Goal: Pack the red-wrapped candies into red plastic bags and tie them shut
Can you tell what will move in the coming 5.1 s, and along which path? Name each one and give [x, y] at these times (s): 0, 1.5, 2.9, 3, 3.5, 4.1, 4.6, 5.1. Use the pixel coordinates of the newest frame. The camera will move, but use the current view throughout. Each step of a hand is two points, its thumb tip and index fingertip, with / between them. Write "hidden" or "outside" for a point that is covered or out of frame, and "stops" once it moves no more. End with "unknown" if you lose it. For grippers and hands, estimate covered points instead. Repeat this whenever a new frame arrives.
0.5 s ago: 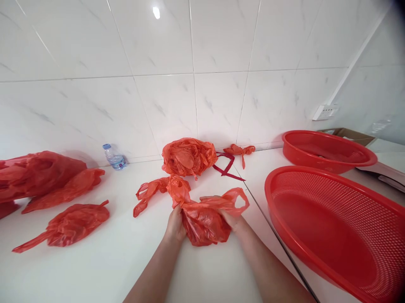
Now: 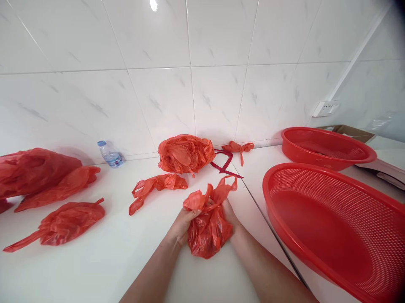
red plastic bag filled with candies: [208, 226] [204, 225] [201, 230] [202, 230] [199, 236] [205, 234] [198, 235] [202, 236]
left hand: [201, 207]/[202, 201] [182, 196]/[185, 205] [181, 196]/[187, 209] [184, 197]/[188, 207] [189, 197]/[190, 201] [205, 208]/[203, 202] [191, 200]/[194, 201] [193, 209]/[194, 202]
right hand: [213, 192]/[211, 202] [206, 197]/[207, 201] [210, 190]/[209, 193] [212, 189]/[214, 199] [192, 218]/[188, 202] [195, 199]/[196, 198] [199, 213]/[193, 196] [198, 214]/[194, 195]

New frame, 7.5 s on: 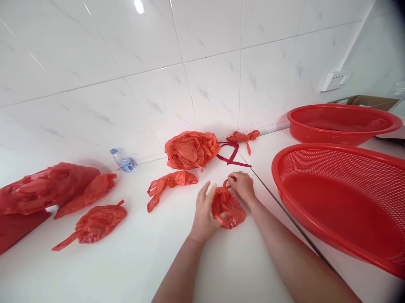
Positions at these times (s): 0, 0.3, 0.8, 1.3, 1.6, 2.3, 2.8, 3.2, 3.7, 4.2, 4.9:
red plastic bag filled with candies: [228, 208] [222, 214] [132, 238] [112, 234] stops
empty red plastic bag: [171, 182] [171, 182] [171, 182] [171, 182] [173, 180] [207, 205] [211, 189] [205, 190] [212, 191] [208, 208] [199, 188]
left hand: [223, 213]/[217, 187] [209, 217]/[217, 208] [132, 233]/[127, 232] [162, 206]/[153, 194] [173, 189]/[159, 179] [184, 204]/[190, 197] [172, 195]/[179, 195] [193, 197]/[179, 187] [186, 207]/[186, 205] [184, 201]/[180, 191] [172, 199]/[172, 197]
right hand: [232, 178]/[229, 180] [234, 178]/[230, 178] [233, 179]/[229, 179] [233, 178]/[229, 179] [229, 180]/[226, 180] [217, 194]/[211, 192] [233, 178]/[231, 177] [229, 183]/[225, 180] [243, 169]/[229, 171] [215, 208]/[208, 202] [231, 186]/[232, 183]

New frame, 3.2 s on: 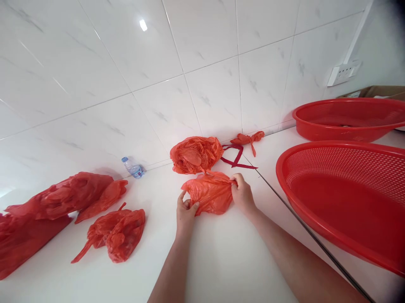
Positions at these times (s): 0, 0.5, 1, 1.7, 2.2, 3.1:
empty red plastic bag: [210, 194] [218, 194] [214, 212] [205, 192] [208, 189] [211, 193]
left hand: [198, 201]/[186, 191] [192, 211]/[192, 209] [190, 204]/[186, 195] [179, 203]/[178, 201] [191, 202]/[181, 187] [188, 200]/[192, 202]
right hand: [234, 186]/[230, 183] [247, 171]/[234, 174] [221, 211]/[213, 205] [236, 189]/[237, 186] [238, 189]/[238, 185] [219, 202]/[211, 203]

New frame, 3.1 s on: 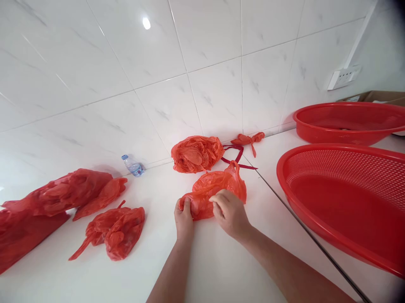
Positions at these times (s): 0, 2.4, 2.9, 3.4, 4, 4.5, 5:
empty red plastic bag: [212, 192] [225, 208] [226, 209] [223, 208] [220, 204] [222, 200] [221, 199]
left hand: [188, 199]/[193, 201] [220, 215]/[222, 209] [217, 223]/[214, 203] [218, 224]/[211, 197] [224, 220]/[228, 210] [219, 213]/[222, 203] [196, 200]/[195, 194]

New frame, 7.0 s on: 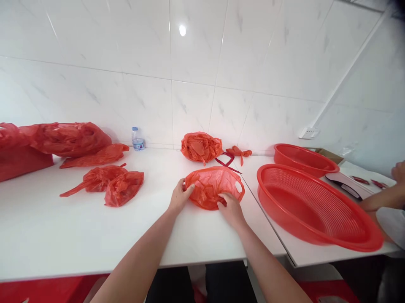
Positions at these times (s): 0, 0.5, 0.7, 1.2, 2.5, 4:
empty red plastic bag: [213, 187] [209, 187] [209, 187] [210, 186] [210, 185] [209, 180]
left hand: [194, 185]/[192, 181] [190, 184]/[190, 181] [189, 182]/[189, 180] [189, 183]/[188, 180] [193, 183]/[190, 181] [193, 174]/[187, 173]
right hand: [220, 202]/[218, 195] [217, 201]/[214, 194] [218, 202]/[215, 195] [220, 202]/[216, 196] [220, 199]/[213, 195] [211, 205]/[205, 193]

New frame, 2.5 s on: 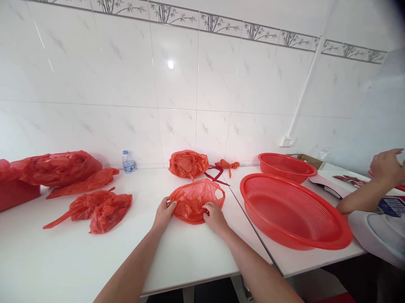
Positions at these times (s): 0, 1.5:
left hand: [178, 199]/[177, 198] [179, 191]/[175, 190]
right hand: [208, 213]/[201, 210] [199, 220]/[191, 209]

